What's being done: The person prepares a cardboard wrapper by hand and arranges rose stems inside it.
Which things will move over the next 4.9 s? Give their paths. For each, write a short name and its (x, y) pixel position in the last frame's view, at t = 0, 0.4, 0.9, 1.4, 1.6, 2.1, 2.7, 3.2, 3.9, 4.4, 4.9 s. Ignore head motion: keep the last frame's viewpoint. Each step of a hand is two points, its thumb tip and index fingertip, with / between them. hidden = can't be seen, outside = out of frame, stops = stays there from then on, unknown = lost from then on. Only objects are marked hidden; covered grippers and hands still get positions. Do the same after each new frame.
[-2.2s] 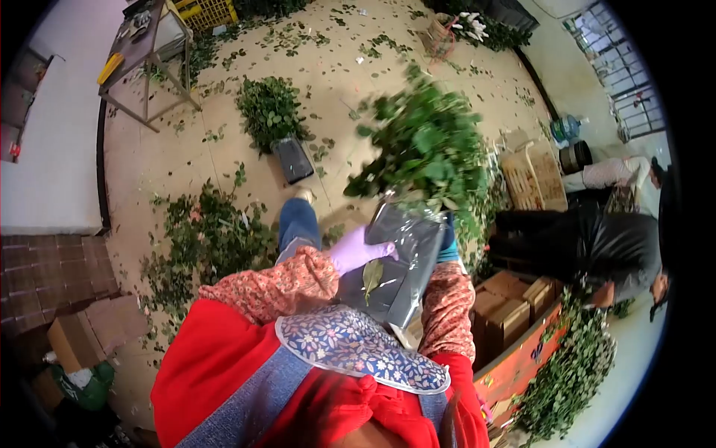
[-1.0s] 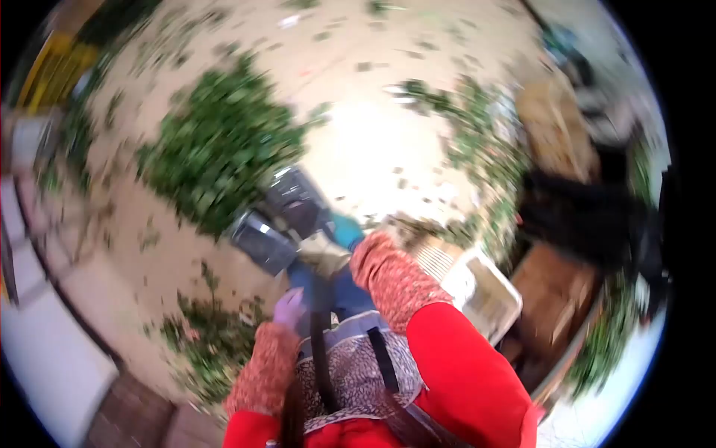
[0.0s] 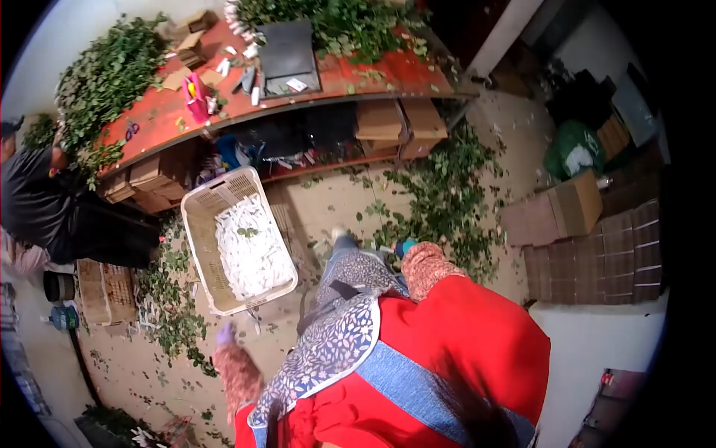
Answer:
black corrugated wrapper sheet: hidden hidden hidden (251, 136) (248, 129) (269, 193) (353, 132) (313, 28) (295, 53) (297, 59) (295, 64)
left hand: (229, 321)/(234, 324) (308, 259)/(306, 258) (336, 253)/(332, 254) (332, 292)/(332, 292) (341, 299)/(341, 298) (281, 234)/(266, 244) (317, 161)/(327, 133) (301, 59)/(303, 60) (264, 46)/(266, 51) (273, 60)/(279, 61) (275, 70)/(279, 64)
right hand: (391, 249)/(397, 245) (338, 160)/(342, 143) (256, 132)/(256, 117) (263, 143)/(255, 123) (257, 148)/(246, 134) (305, 249)/(298, 247) (365, 132)/(358, 127) (301, 28)/(294, 24) (288, 53)/(280, 52) (296, 67)/(286, 65) (338, 44)/(341, 47)

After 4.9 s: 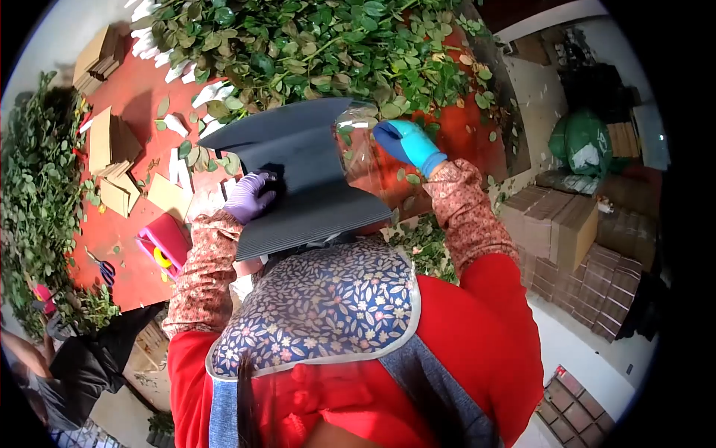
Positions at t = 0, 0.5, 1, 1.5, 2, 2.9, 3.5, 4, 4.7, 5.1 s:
black corrugated wrapper sheet: (302, 177) (288, 186) (296, 179) (311, 182) (305, 168) stops
brown cardboard square: (169, 196) (169, 196) (174, 190) (251, 180) (277, 173) (257, 185) stops
white foam bud sleeve: (258, 246) (258, 246) (258, 246) hidden hidden (259, 246) (182, 160) (173, 325) hidden hidden
pair of white foam bud sleeves: (180, 170) (180, 170) (180, 170) (180, 170) (180, 170) (180, 170) (180, 157) (173, 325) hidden hidden
left hand: (272, 194)/(273, 176) (245, 192)/(248, 182) (180, 186)/(143, 188) (246, 189)/(248, 184) (275, 180)/(274, 181) (259, 252)/(253, 255) (187, 169)/(176, 166) (181, 327)/(172, 327) (114, 184)/(116, 207) (119, 183)/(117, 201)
right hand: (376, 135)/(377, 134) (302, 184)/(281, 165) (300, 181)/(281, 163) (308, 183)/(291, 161) (298, 176)/(291, 166) (284, 187)/(261, 173) stops

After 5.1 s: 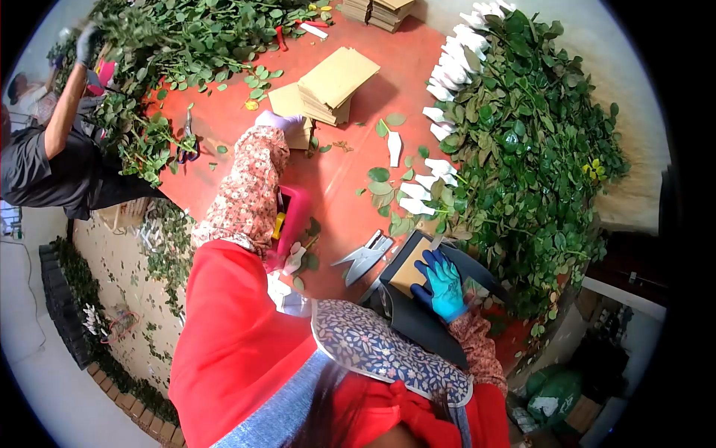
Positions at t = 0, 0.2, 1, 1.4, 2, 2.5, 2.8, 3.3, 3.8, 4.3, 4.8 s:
small stack of cardboard squares: (291, 112) (292, 113) (310, 212) (419, 267) (335, 175) (371, 167) (367, 187) (364, 205) (329, 230) (331, 299) (350, 247)
silver plier stapler: (366, 256) (366, 256) (366, 256) (366, 256) (379, 254) (318, 306) (295, 317) (278, 349) (264, 326) (294, 324) (291, 320)
loose rosebud in white sleeve: (294, 260) (294, 260) (294, 260) (294, 260) (294, 260) (294, 260) (294, 260) (294, 260) (294, 260) (312, 320) hidden
left hand: (302, 118)/(277, 122) (306, 123)/(289, 115) (328, 255)/(330, 220) (403, 307)/(391, 254) (360, 275)/(360, 243) (305, 332)/(308, 294) (292, 345)/(288, 314) (283, 375)/(279, 346) (263, 352)/(263, 327) (293, 349)/(297, 323) (285, 345)/(286, 318)

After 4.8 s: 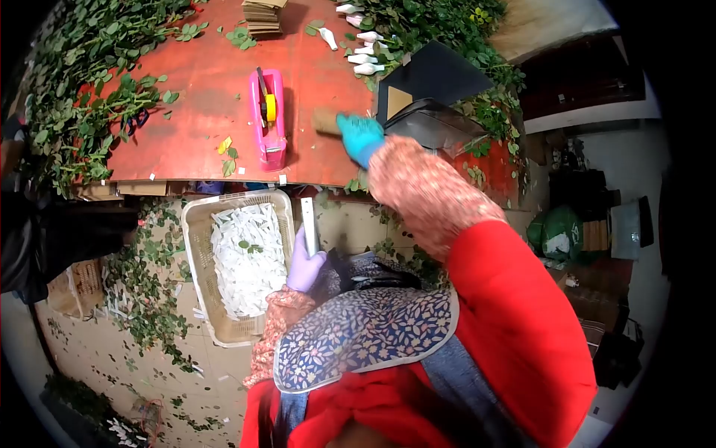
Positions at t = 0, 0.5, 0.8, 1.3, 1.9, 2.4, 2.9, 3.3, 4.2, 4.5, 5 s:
black corrugated wrapper sheet: (428, 92) (428, 92) (428, 92) (428, 92) (428, 92) (428, 92) (428, 92) (428, 92) (437, 132) stops
brown cardboard square: (397, 102) (397, 102) (397, 102) (397, 102) (397, 102) (397, 102) (397, 102) (397, 102) (426, 113) (414, 109) (422, 115)
small stack of cardboard squares: (329, 122) (315, 85) (293, 63) (321, 60) (302, 54) (287, 78) (288, 83) (330, 54) stops
silver plier stapler: (310, 226) (195, 151) (204, 136) (217, 131) stops
leafy rose stem with white sleeve: hidden hidden hidden hidden hidden hidden hidden hidden hidden (517, 28) (460, 55)
left hand: (321, 254)/(304, 225) (215, 158)/(180, 156) (224, 151)/(178, 144) (334, 115)/(301, 108) (292, 103)/(294, 102) (320, 111)/(303, 104) (317, 103)/(297, 102) (338, 112)/(335, 105) (410, 112)/(417, 103) (396, 114)/(402, 107) (401, 115)/(408, 106)
right hand: (347, 129)/(341, 118) (322, 100)/(322, 81) (286, 84)/(297, 69) (528, 100)/(517, 82) (314, 75)/(312, 59) (308, 79)/(299, 69) (315, 81)/(298, 78) (479, 61)/(463, 56) (422, 128)/(411, 113) (539, 68)/(530, 58) (460, 66)/(453, 57)

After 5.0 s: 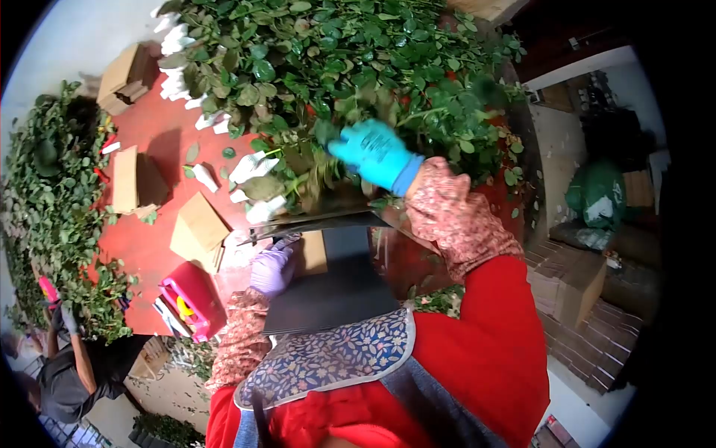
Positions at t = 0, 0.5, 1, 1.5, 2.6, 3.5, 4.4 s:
leafy rose stem with white sleeve: (341, 143) (343, 128) (336, 127) hidden hidden hidden hidden
bunch of white-sleeved roses: hidden hidden hidden hidden outside outside (285, 46)
left hand: (292, 257)/(298, 241) (294, 265)/(300, 250) (295, 266)/(301, 251) (297, 272)/(300, 258) (298, 270)/(303, 251) (301, 266)/(302, 250) (294, 268)/(301, 250)
right hand: (351, 154)/(336, 144) (371, 128)/(360, 108) (347, 157)/(329, 121) (263, 30)/(249, 5) (254, 62)/(254, 43) outside (308, 40)/(311, 35)

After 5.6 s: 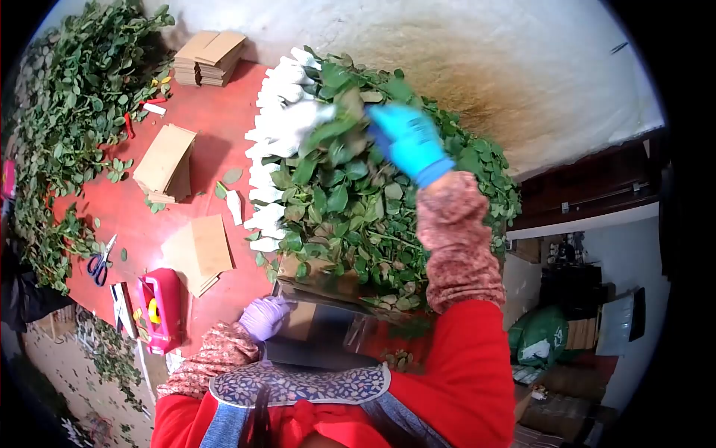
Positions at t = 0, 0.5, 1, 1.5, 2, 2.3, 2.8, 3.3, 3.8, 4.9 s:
black corrugated wrapper sheet: (322, 330) (322, 327) (321, 324) (321, 325) (321, 324) (321, 325) (326, 324) (314, 342) (319, 351) (319, 351)
brown cardboard square: (300, 320) (300, 318) (301, 314) (301, 313) (301, 311) (300, 309) (298, 312) (291, 325) (290, 334) hidden
bunch of white-sleeved roses: (364, 125) (424, 133) (349, 168) (345, 166) (345, 197) (347, 199) (610, 344) (376, 341) (362, 324) (337, 327)
left hand: (281, 317)/(296, 305) (283, 316)/(294, 305) (283, 316)/(293, 307) (285, 315)/(292, 307) (283, 315)/(291, 306) (283, 316)/(291, 306) (280, 317)/(290, 308) (274, 336)/(294, 297) (294, 325)/(309, 293) (285, 324)/(277, 308)
right hand: (373, 130)/(372, 117) (401, 134)/(407, 113) (363, 174)/(356, 157) (348, 170)/(341, 142) (352, 191)/(353, 186) (360, 202)/(359, 193) (604, 310)/(615, 291) (385, 355)/(389, 343) (365, 330)/(372, 314) (352, 332)/(352, 320)

